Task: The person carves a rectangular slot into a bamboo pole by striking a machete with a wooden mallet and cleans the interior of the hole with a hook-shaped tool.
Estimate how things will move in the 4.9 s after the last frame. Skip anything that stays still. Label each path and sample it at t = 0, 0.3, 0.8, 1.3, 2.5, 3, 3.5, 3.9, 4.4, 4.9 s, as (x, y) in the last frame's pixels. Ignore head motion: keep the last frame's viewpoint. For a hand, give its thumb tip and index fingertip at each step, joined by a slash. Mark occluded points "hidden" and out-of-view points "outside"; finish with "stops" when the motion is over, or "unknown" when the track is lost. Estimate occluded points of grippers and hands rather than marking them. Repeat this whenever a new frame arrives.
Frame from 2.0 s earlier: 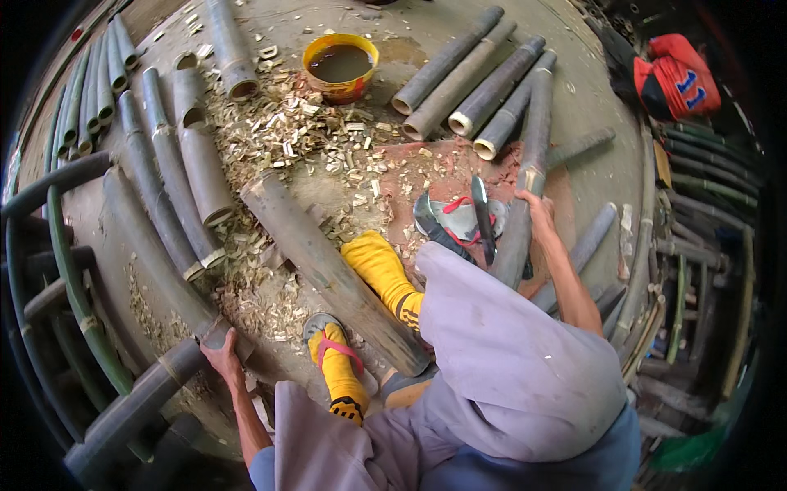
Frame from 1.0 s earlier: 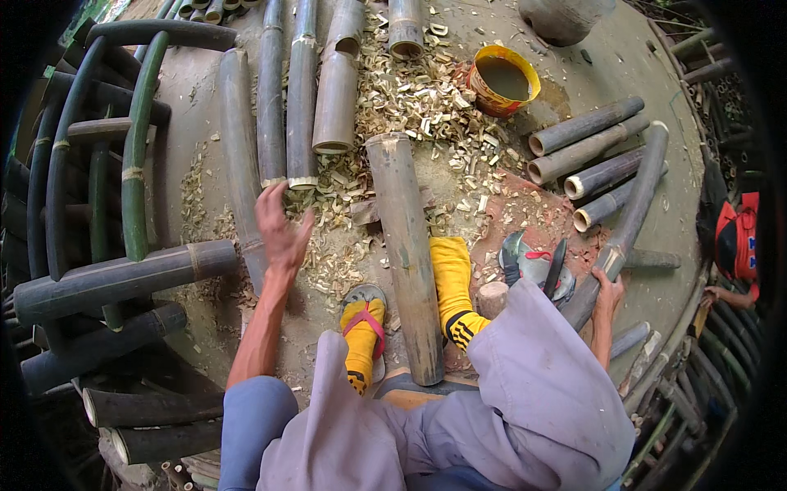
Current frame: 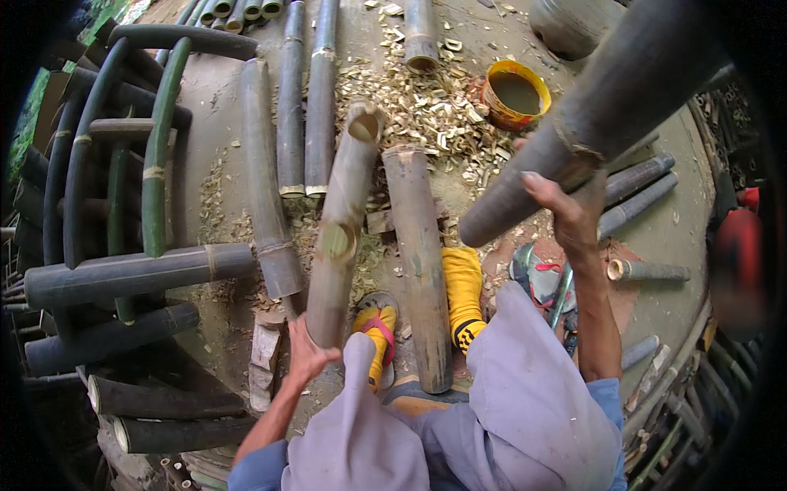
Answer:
long grey-green bamboo pole: (590, 123) (456, 60) (416, 54) (349, 65) (500, 83) (549, 198) (596, 261) (606, 261) (610, 250) (610, 250)
bamboo pole with two holes: (341, 227) (343, 249) (339, 254) (339, 256) (347, 248) (344, 245) (338, 245) (345, 245) (344, 211) (356, 99)
left hand: (338, 353)/(310, 313) (353, 362)/(318, 332) (350, 363)/(318, 331) (348, 355)/(320, 328) (351, 350)/(319, 332) (340, 345)/(312, 324) (327, 339)/(304, 317) (326, 339)/(305, 316) (332, 334)/(313, 305) (360, 167)/(334, 154)
right hand: (532, 175)/(541, 137) (398, 142)/(436, 76) (352, 126)/(362, 97) (324, 121)/(358, 68) (495, 63)/(486, 58) (529, 202)/(530, 199) (601, 245)/(596, 249) (606, 248)/(612, 258) (597, 273)/(610, 265) (555, 255)/(561, 242)

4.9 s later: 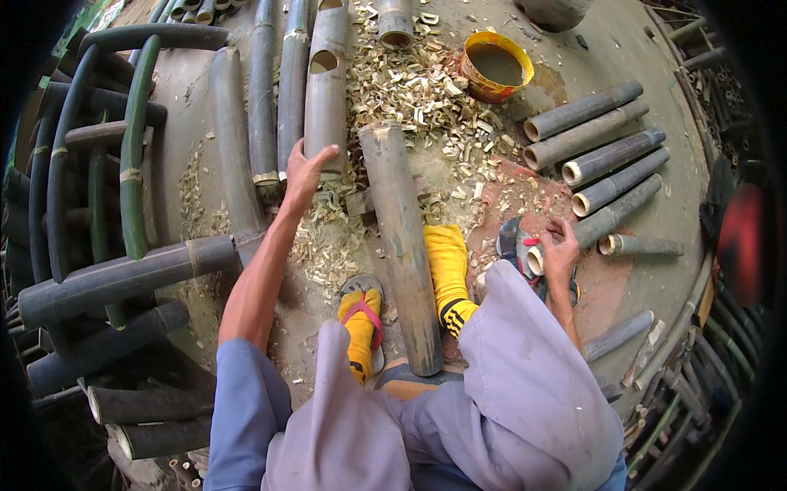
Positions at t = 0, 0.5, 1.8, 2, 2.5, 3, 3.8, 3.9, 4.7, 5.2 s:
thick curved bamboo pole: (234, 153) (234, 153) (234, 153) (234, 153) (234, 153) (234, 153) (249, 173) (277, 178) (406, 224) (402, 216)
bamboo pole with two holes: (326, 80) (337, 82) (337, 82) (337, 82) (334, 86) (513, 183) (465, 204) (439, 228) (403, 273) (401, 268)
thick brown bamboo pole: (403, 245) (403, 245) (421, 170) (435, 129) (434, 41) stops
left hand: (334, 148)/(309, 137) (276, 243)/(260, 230) (429, 181)/(409, 162) (385, 163)/(343, 131) (348, 158)/(338, 152) (419, 356)/(439, 265) (262, 290)/(238, 256) (265, 311)/(244, 269) (307, 305)/(300, 254) (300, 292)/(295, 248)
right hand: (543, 231)/(549, 217) (463, 249)/(465, 231) (426, 254)/(437, 209) (426, 163)/(444, 136) (449, 155)/(449, 129) (605, 101)/(558, 86) (502, 171)/(500, 152) (468, 193)/(468, 181) (413, 254)/(417, 258) (407, 254)/(413, 256)

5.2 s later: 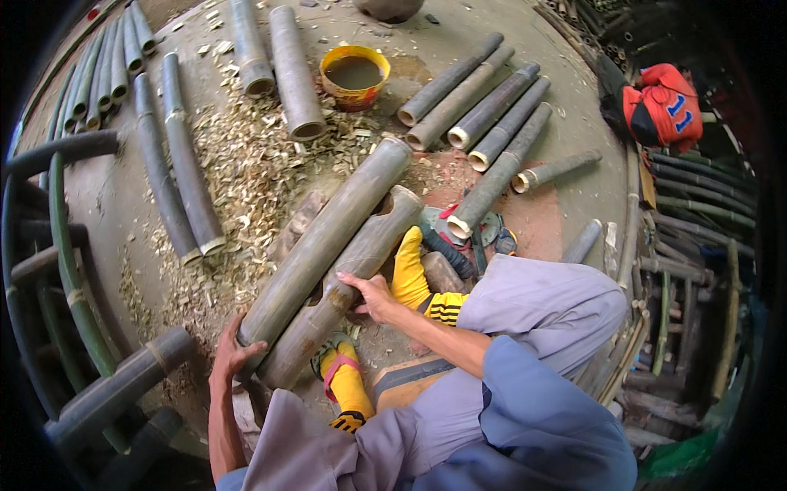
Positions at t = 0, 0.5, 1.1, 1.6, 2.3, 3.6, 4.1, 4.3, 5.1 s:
thick curved bamboo pole: (322, 243) (321, 243) (302, 271) (302, 271) (296, 274) (320, 254) (315, 247) (321, 247) (305, 266)
bamboo pole with two holes: (341, 288) (341, 285) (339, 294) (332, 302) (325, 307) (345, 284) (343, 293) stops
curved machete with dark handle: (443, 245) (443, 245) (443, 245) (443, 245) (443, 245) (443, 245) (443, 245) (436, 235) (410, 224)
pale notched wooden block: (246, 417) (246, 417) (245, 423) (231, 425) stops
left hand: (264, 351)/(243, 313) (269, 350)/(238, 321) (257, 415)/(223, 399) (286, 375)/(254, 367) (286, 375)/(253, 367) (302, 367)/(250, 319) (297, 369)/(246, 314) (301, 366)/(251, 312) (307, 360)/(257, 306)
right hand: (341, 275)/(349, 275) (339, 274)/(347, 273) (349, 271)/(350, 266) (346, 296)/(357, 301) (344, 305)/(282, 281) (319, 305)/(278, 289) (448, 231)/(447, 219) (446, 245)/(450, 236) (438, 212)/(440, 183)

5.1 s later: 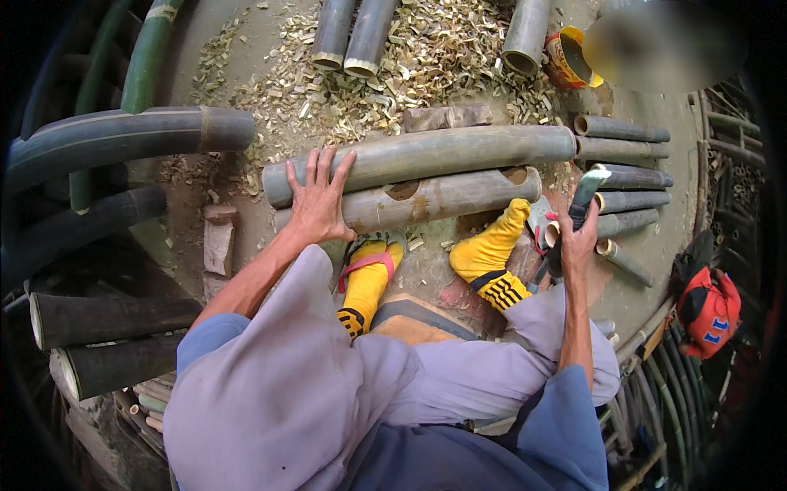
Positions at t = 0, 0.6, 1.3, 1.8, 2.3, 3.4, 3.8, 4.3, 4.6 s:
thick curved bamboo pole: (421, 153) (413, 160) (412, 160) (416, 157) (414, 159) (432, 154) (436, 159) (426, 151) (429, 153)
curved machete with dark handle: (580, 206) (391, 207) (389, 177) (391, 209) (391, 211) (537, 189) (534, 185) (601, 150) (616, 165)
left hand: (348, 236)/(350, 152) (347, 238)/(348, 155) (348, 238)/(350, 154) (348, 238)/(349, 155) (346, 240)/(349, 157) (391, 232)/(412, 150) (391, 236)/(411, 152) (387, 231)/(409, 148) (392, 235)/(413, 179)
right hand: (562, 210)/(579, 192) (398, 235)/(400, 205) (392, 212)/(395, 181) (390, 235)/(397, 210) (391, 235)/(396, 212) (530, 208)/(533, 184) (528, 208)/(532, 184) (595, 145)/(596, 132) (608, 170)/(624, 154)

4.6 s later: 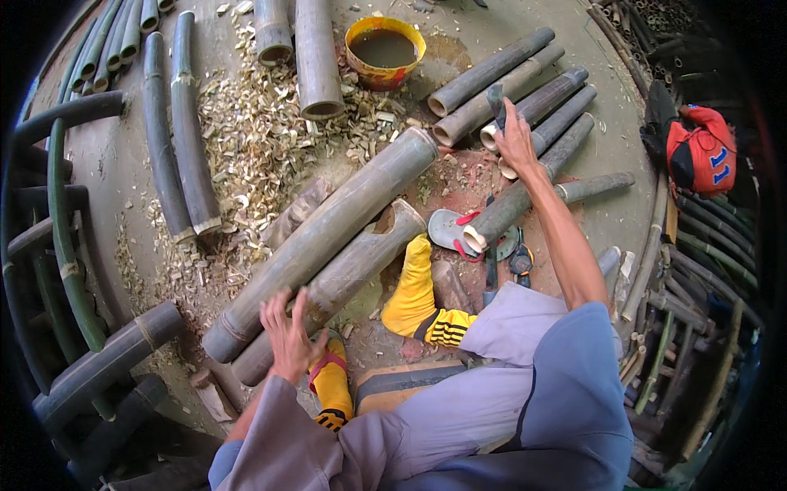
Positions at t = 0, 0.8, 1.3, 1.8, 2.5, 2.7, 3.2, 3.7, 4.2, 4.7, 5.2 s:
thick curved bamboo pole: (320, 236) (320, 236) (320, 236) (354, 201) (320, 231) (320, 232) (312, 226) (314, 237) (313, 240) (304, 234) (301, 221)
bamboo pole with two holes: (332, 285) (246, 256) (139, 235) stops
brown wooden support block: (295, 212) (295, 212) (295, 212) (295, 212) (281, 218) (280, 214) (282, 222) (284, 231) (284, 220) (261, 225) (261, 225)
left hand: (321, 336)/(299, 290) (259, 327)/(239, 316) (218, 253)/(189, 226) (333, 307)/(308, 254) (278, 237)/(271, 207) (274, 230)/(269, 202) (280, 238)/(271, 209) (283, 246)/(276, 214) (282, 236)/(278, 212) (248, 206)/(247, 204) (331, 238)/(308, 231)
right hand: (497, 127)/(504, 97) (513, 143)/(517, 121) (465, 182)/(462, 159) (322, 340)/(352, 277) (354, 335)/(372, 287) (354, 332)/(377, 282) (302, 249)/(332, 189) (322, 287)/(348, 237) (326, 286)/(363, 245) (393, 157)/(401, 130) (408, 248)/(399, 229)

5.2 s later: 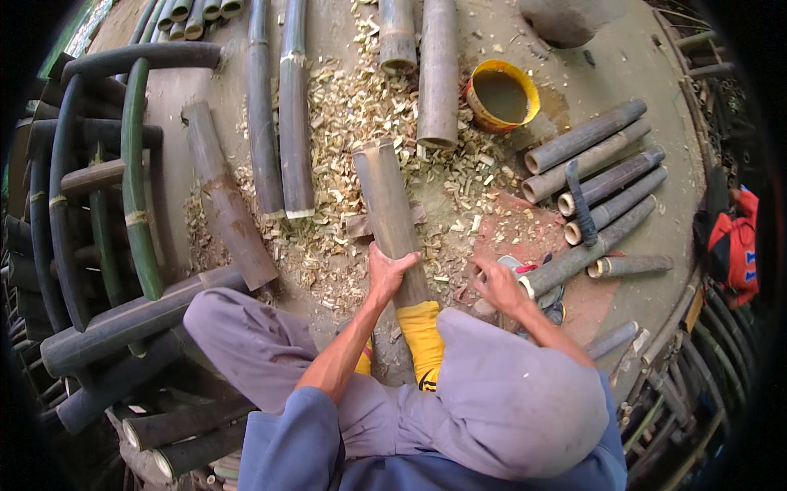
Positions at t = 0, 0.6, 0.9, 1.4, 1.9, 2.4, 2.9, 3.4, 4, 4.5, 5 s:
slim dark bamboo pole: (294, 104) (294, 104) (294, 104) (294, 104) (295, 110) (261, 152) (124, 227) (127, 218) (206, 323) (324, 353) (317, 306)
thin-bladed saw with round handle: (527, 320) (527, 320) (526, 319) (527, 317) (529, 321) hidden hidden hidden (471, 247) (429, 208) (430, 200)
left hand: (415, 253)/(394, 238) (413, 255)/(390, 235) (412, 253)/(393, 233) (409, 247)/(387, 234) (304, 202)/(306, 206) (276, 247)/(265, 253) (96, 257)/(51, 275) (56, 312)/(33, 247) (280, 329)/(217, 272) (346, 474)/(234, 380) (327, 452)/(220, 334)
right hand: (476, 280)/(473, 261) (513, 305)/(518, 296) (517, 336)/(537, 325) (513, 334)/(532, 325) (516, 330)/(533, 320) (518, 355)/(538, 348) (498, 378)/(514, 372) (496, 365)/(513, 358) (449, 301)/(462, 283) (409, 258)/(417, 234) (412, 257)/(422, 234)

